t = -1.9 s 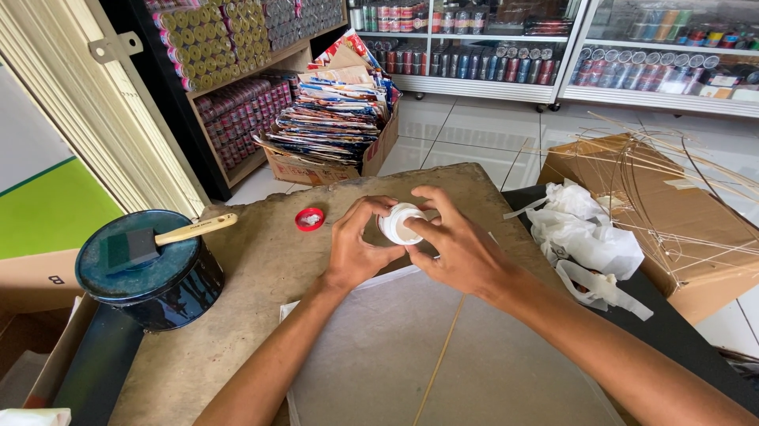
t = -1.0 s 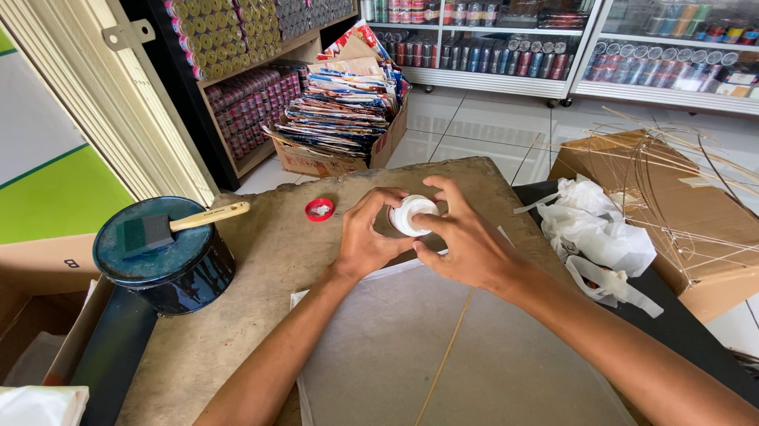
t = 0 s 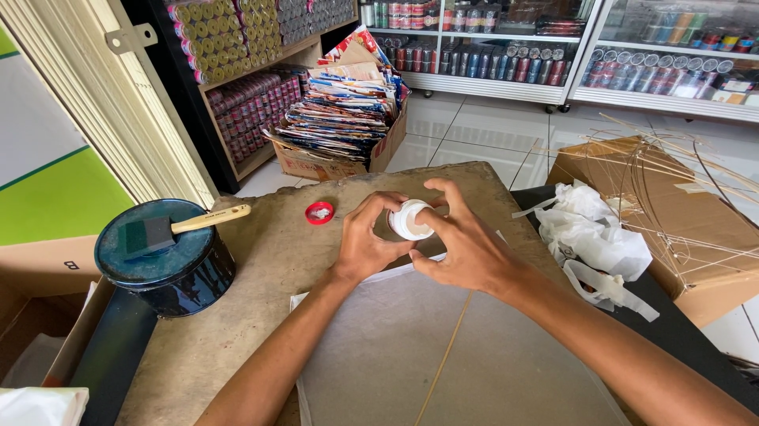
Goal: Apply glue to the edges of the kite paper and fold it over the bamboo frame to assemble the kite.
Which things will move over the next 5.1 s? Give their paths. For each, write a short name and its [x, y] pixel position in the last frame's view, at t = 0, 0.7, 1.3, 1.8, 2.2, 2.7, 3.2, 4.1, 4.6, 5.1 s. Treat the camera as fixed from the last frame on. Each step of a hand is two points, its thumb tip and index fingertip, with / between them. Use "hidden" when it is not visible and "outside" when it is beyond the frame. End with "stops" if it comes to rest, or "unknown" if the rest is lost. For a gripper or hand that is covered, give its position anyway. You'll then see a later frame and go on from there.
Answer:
white glue jar with red label: [412, 220] [411, 222] [412, 223] [410, 222] [410, 222] [412, 223] [410, 223] [391, 210] [378, 211] [381, 213]
left hand: [417, 234]/[397, 214] [418, 238]/[398, 215] [417, 238]/[398, 216] [418, 239]/[396, 213] [420, 240]/[395, 213] [419, 239]/[398, 214] [417, 241]/[396, 215] [399, 231]/[376, 203] [392, 226]/[352, 187] [477, 269]/[497, 263]
right hand: [418, 255]/[422, 228] [418, 259]/[423, 229] [416, 266]/[420, 238] [416, 261]/[421, 219] [418, 259]/[421, 214] [418, 267]/[412, 236] [418, 268]/[409, 236] [418, 245]/[424, 199] [510, 268]/[508, 227] [546, 274]/[539, 244]

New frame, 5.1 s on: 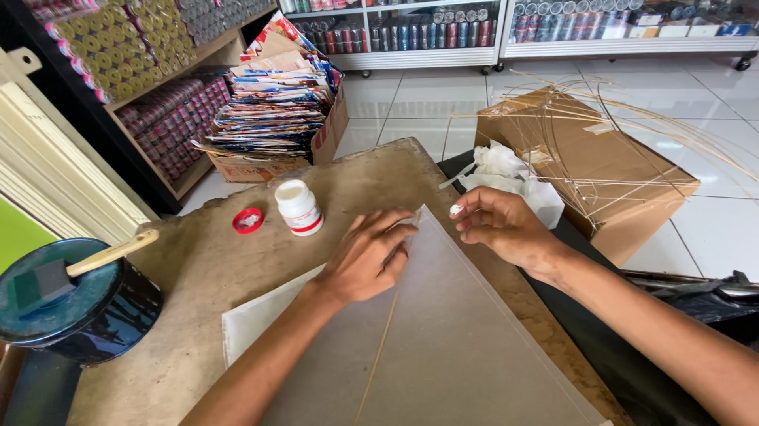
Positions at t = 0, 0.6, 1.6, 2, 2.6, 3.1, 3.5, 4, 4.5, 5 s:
left hand: [399, 247]/[417, 238] [401, 255]/[420, 241] [406, 267]/[419, 250] [405, 267]/[420, 249] [402, 268]/[420, 250] [401, 268]/[417, 250] [393, 264]/[412, 249] [303, 229]/[263, 204] [307, 224]/[262, 193] [306, 224]/[263, 195]
right hand: [464, 239]/[453, 211] [447, 252]/[441, 216] [441, 243]/[431, 221] [441, 243]/[430, 221] [441, 242]/[430, 222] [444, 244]/[433, 220] [380, 208]/[368, 185] [327, 205]/[317, 175] [327, 216]/[300, 199] [340, 208]/[315, 193]

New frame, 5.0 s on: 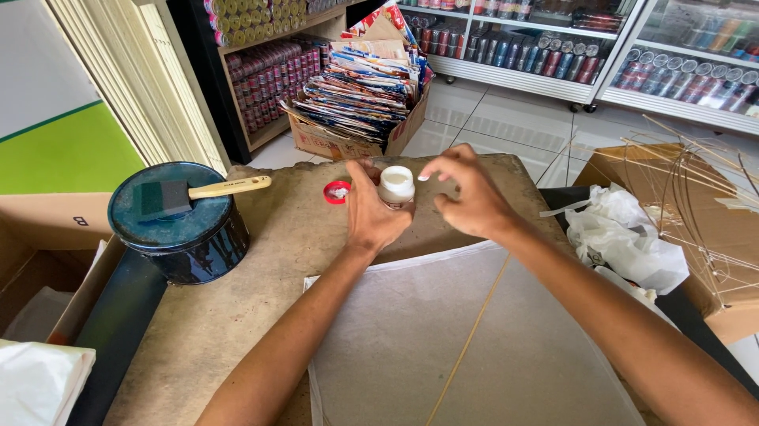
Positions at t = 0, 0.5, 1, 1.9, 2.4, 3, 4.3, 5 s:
left hand: [407, 205]/[375, 166] [492, 274]/[500, 263] [504, 296]/[524, 272] [506, 300]/[523, 274] [509, 299]/[525, 274] [504, 298]/[520, 275] [503, 292]/[528, 285] [503, 299]/[535, 296]
right hand: [443, 199]/[424, 178] [536, 243]/[532, 210] [545, 270]/[541, 242] [536, 276]/[526, 252] [538, 278]/[527, 258] [557, 306]/[547, 300] [595, 332]/[568, 302] [556, 316]/[550, 294]

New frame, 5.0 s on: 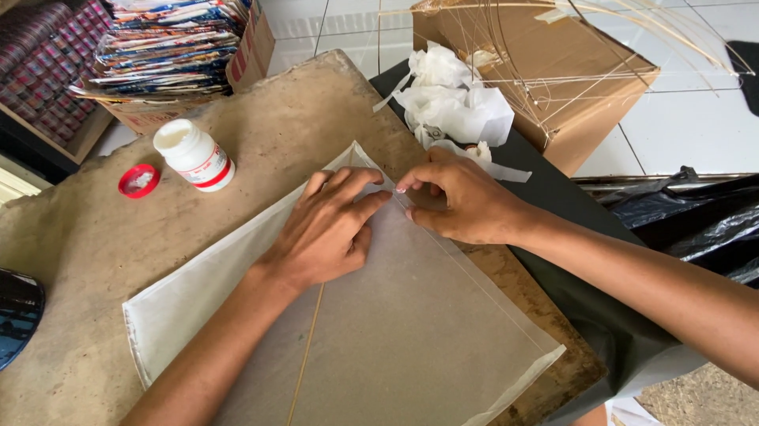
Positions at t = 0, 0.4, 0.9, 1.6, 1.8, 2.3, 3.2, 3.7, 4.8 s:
left hand: [355, 220]/[387, 202] [349, 225]/[381, 201] [351, 226]/[380, 203] [351, 227]/[379, 205] [352, 228]/[379, 206] [350, 227]/[376, 207] [352, 227]/[380, 204] [354, 232]/[385, 201] [352, 223]/[356, 177]
right hand: [413, 213]/[404, 192] [412, 212]/[400, 199] [415, 221]/[406, 210] [429, 211]/[410, 206] [413, 206]/[411, 206] [459, 239]/[428, 228] [455, 230]/[415, 230] [404, 174]/[373, 165] [393, 175]/[375, 173]

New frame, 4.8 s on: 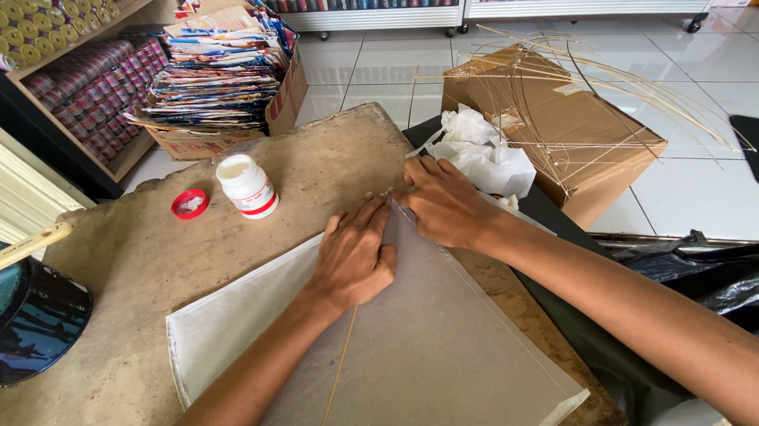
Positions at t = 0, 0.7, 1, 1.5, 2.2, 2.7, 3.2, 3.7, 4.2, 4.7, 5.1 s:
left hand: [384, 249]/[390, 208] [384, 248]/[389, 209] [383, 249]/[390, 208] [384, 250]/[390, 209] [403, 260]/[432, 248] [411, 260]/[437, 264] [410, 262]/[434, 267] [408, 260]/[432, 265] [407, 259]/[428, 261] [393, 267]/[440, 254] [399, 257]/[436, 259]
right hand: [423, 209]/[406, 206] [431, 212]/[400, 203] [424, 211]/[399, 207] [425, 213]/[405, 206] [490, 258]/[455, 245] [495, 282]/[463, 278] [493, 288]/[461, 279] [490, 290]/[456, 280] [514, 298]/[476, 302] [526, 282]/[490, 290] [518, 257]/[492, 250]

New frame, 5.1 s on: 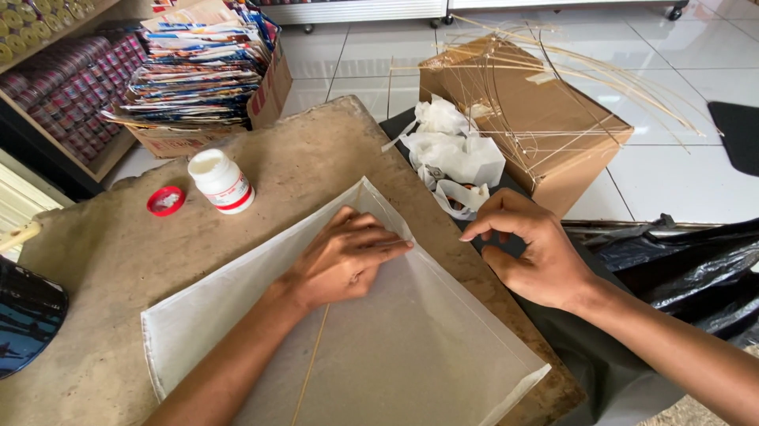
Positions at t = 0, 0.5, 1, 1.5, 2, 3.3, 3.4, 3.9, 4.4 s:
left hand: [375, 251]/[411, 252] [372, 251]/[408, 255] [369, 253]/[406, 259] [360, 253]/[395, 257] [338, 207]/[337, 191] [238, 204]/[164, 173] [229, 202]/[163, 173] [394, 278]/[409, 277] [414, 321]/[448, 299]
right hand: [490, 248]/[464, 241] [455, 265]/[432, 232] [435, 271]/[419, 226] [435, 271]/[415, 227] [428, 231]/[415, 198] [244, 189]/[223, 171] [263, 196]/[244, 175] [474, 271]/[459, 235] [487, 304]/[464, 288]

